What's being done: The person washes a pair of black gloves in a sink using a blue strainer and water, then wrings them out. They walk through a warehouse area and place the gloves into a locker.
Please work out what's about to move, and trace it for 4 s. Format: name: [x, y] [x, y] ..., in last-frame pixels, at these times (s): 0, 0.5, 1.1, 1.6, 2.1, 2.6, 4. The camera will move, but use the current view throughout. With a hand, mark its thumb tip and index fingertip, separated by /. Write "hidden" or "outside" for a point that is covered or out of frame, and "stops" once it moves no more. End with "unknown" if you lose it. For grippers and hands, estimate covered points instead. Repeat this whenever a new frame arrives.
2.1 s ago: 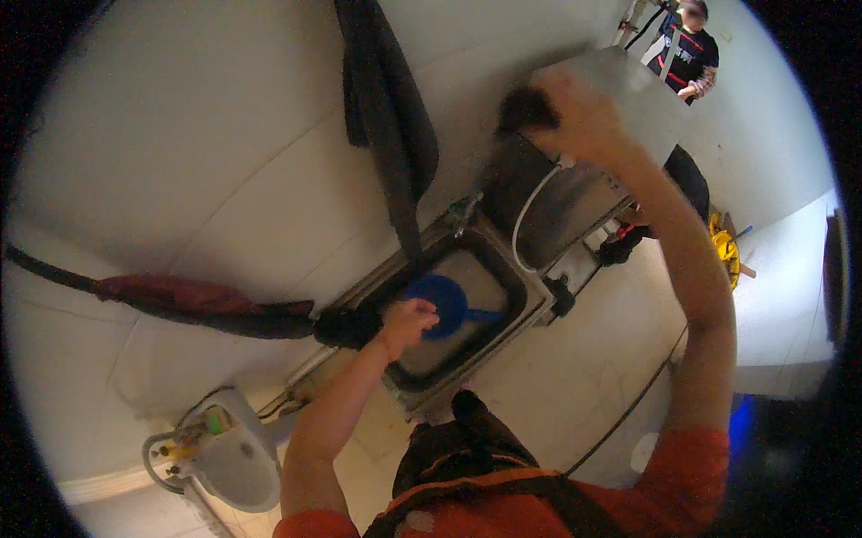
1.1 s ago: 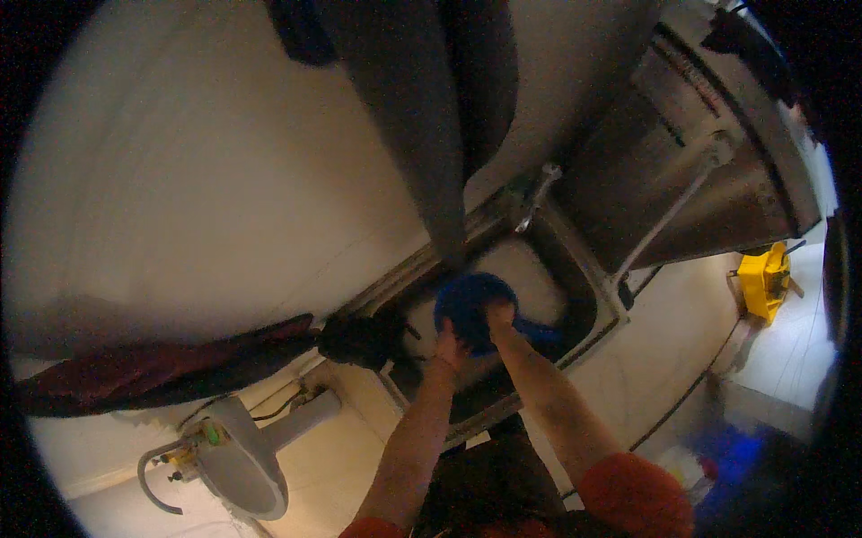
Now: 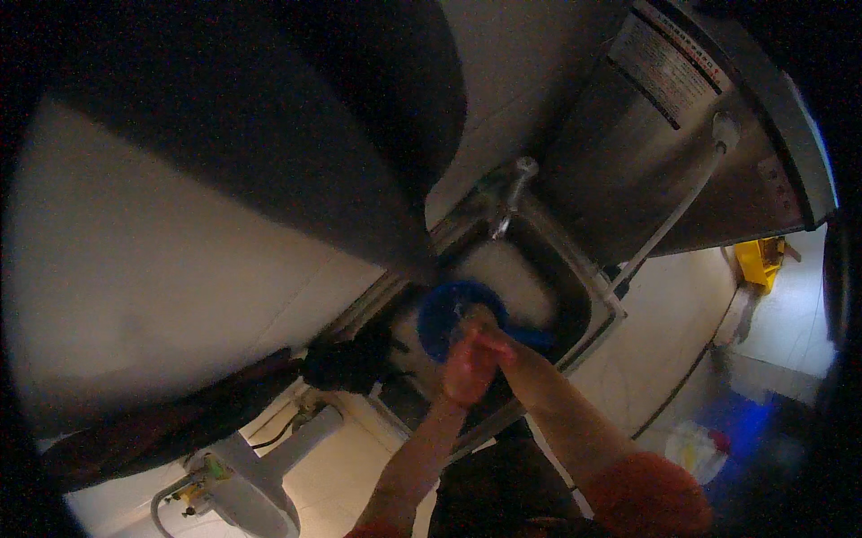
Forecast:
blue plastic water scoop: [461, 321] [461, 321] [461, 321] [461, 321] [461, 325] [460, 342] [468, 339]
left hand: [492, 349]/[495, 344] [453, 319]/[451, 307] [493, 353]/[495, 338] [443, 313]/[464, 308] [476, 386]/[467, 373] [490, 435]/[482, 429] [479, 352]/[471, 340]
right hand: [460, 327]/[461, 325] [456, 319]/[457, 318] [446, 306]/[449, 302] [444, 330]/[443, 316] [484, 371]/[478, 342] [473, 371]/[472, 349] [516, 355]/[517, 340]

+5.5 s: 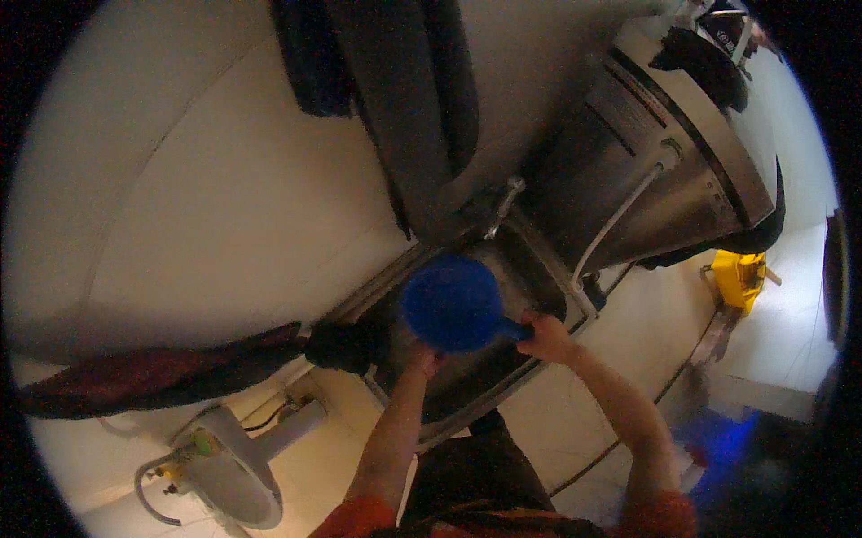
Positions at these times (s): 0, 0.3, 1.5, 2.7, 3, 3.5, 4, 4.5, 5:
pair of black gloves: [703, 63] [703, 63] [703, 63] [688, 83] [681, 80] [495, 348] [519, 390] [470, 408] [430, 433]
blue plastic water scoop: [453, 304] [441, 317] [436, 324] [477, 314] stops
left hand: [444, 337]/[447, 338] [417, 364]/[414, 361] [423, 344]/[432, 341] [457, 347]/[448, 340] [476, 338]/[465, 319] [469, 335]/[475, 316] [521, 400]/[535, 366] [494, 408]/[496, 374] [448, 440]/[393, 413]
right hand: [519, 350]/[522, 330] [500, 356]/[497, 338] [510, 340]/[503, 323] [690, 109]/[699, 64] [672, 113]/[685, 64] [496, 348]/[486, 324] [509, 401]/[491, 382] [493, 418]/[475, 383] [465, 421]/[448, 394]

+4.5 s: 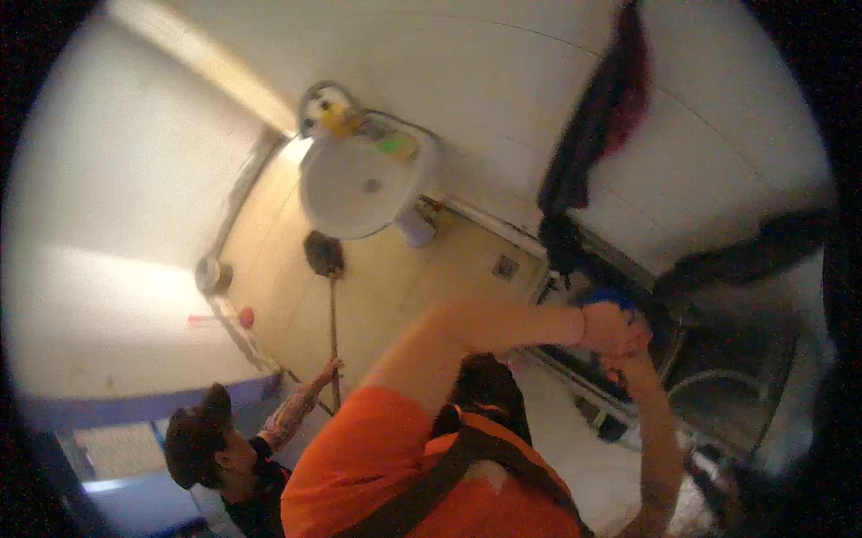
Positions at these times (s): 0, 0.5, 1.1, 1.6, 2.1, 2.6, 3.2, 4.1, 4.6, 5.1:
pair of black gloves: [628, 336] [632, 310] [680, 389] [646, 341] [609, 298] [605, 296] [612, 289] [598, 368] hidden hidden
left hand: [629, 354]/[654, 338] [594, 338]/[616, 283] [605, 500]/[633, 496] [670, 380]/[672, 366] [615, 340]/[615, 322] [625, 343]/[616, 328] [647, 357]/[645, 331] [503, 492]/[493, 479] outside outside
right hand: [609, 362]/[617, 335] [604, 343]/[614, 319] [601, 452]/[602, 434] [637, 399]/[647, 380] [626, 345]/[630, 322] [625, 340]/[630, 323] [638, 330]/[638, 310] [585, 402]/[587, 388] [589, 443]/[590, 427] [486, 511]/[487, 498]

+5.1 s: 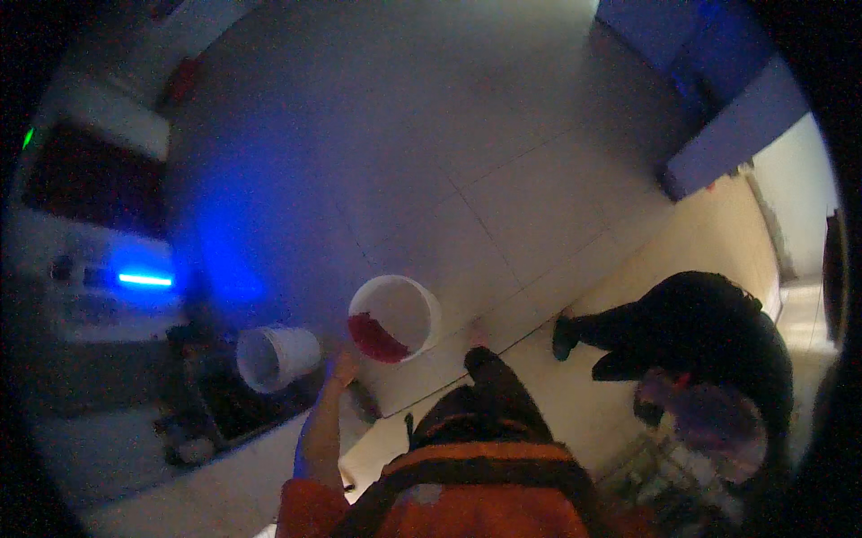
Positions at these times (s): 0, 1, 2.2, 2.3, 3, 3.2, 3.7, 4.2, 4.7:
pair of black gloves: hidden [546, 211] outside outside outside outside outside outside outside
left hand: [356, 367]/[352, 358] [412, 47]/[414, 38] outside outside outside outside outside outside outside
right hand: [565, 451]/[574, 445] [533, 208]/[548, 213] outside outside outside outside outside outside outside

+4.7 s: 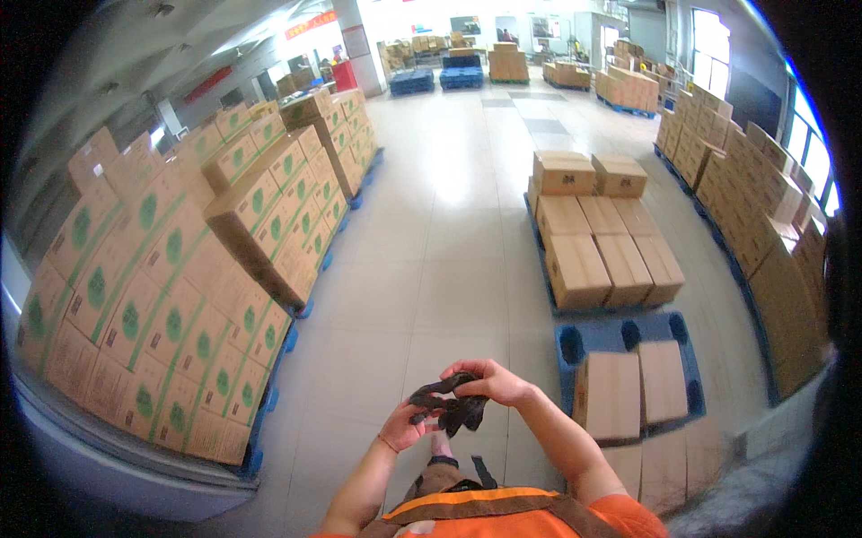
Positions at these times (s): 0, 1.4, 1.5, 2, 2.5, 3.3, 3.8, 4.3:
pair of black gloves: [451, 401] [453, 124] [457, 115] [457, 94] [473, 80] [476, 114] [535, 93] [535, 97]
left hand: [429, 402]/[441, 393] [440, 110]/[440, 109] [446, 101]/[447, 101] [455, 90]/[456, 89] [467, 75]/[468, 75] [479, 117]/[478, 119] [535, 89]/[535, 90] [532, 96]/[529, 97]
right hand: [462, 390]/[451, 378] [468, 133]/[467, 139] [474, 124]/[472, 128] [501, 115]/[502, 120] [540, 146]/[541, 148] [557, 113]/[558, 115] [567, 115]/[567, 116] [588, 104]/[588, 105]

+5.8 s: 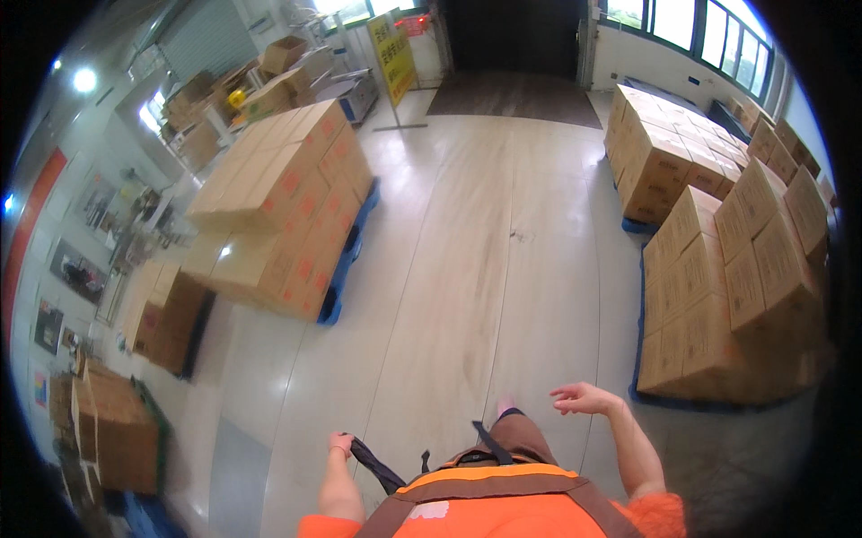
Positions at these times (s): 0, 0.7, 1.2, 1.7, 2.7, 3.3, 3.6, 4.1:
pair of black gloves: [377, 467] [411, 140] [434, 97] [407, 96] [290, 110] [237, 114] [223, 107] [200, 130]
left hand: [351, 434]/[347, 433] [402, 125]/[401, 124] [399, 97]/[390, 87] [344, 77]/[339, 74] [281, 102]/[276, 109] [226, 128]/[221, 132] [224, 162]/[221, 169] [229, 181]/[231, 187]
right hand: [561, 406]/[557, 393] [434, 161]/[432, 142] [444, 92]/[440, 91] [414, 88]/[414, 90] [293, 105]/[292, 107] [240, 110]/[239, 112] [227, 103]/[226, 104] [203, 125]/[202, 127]

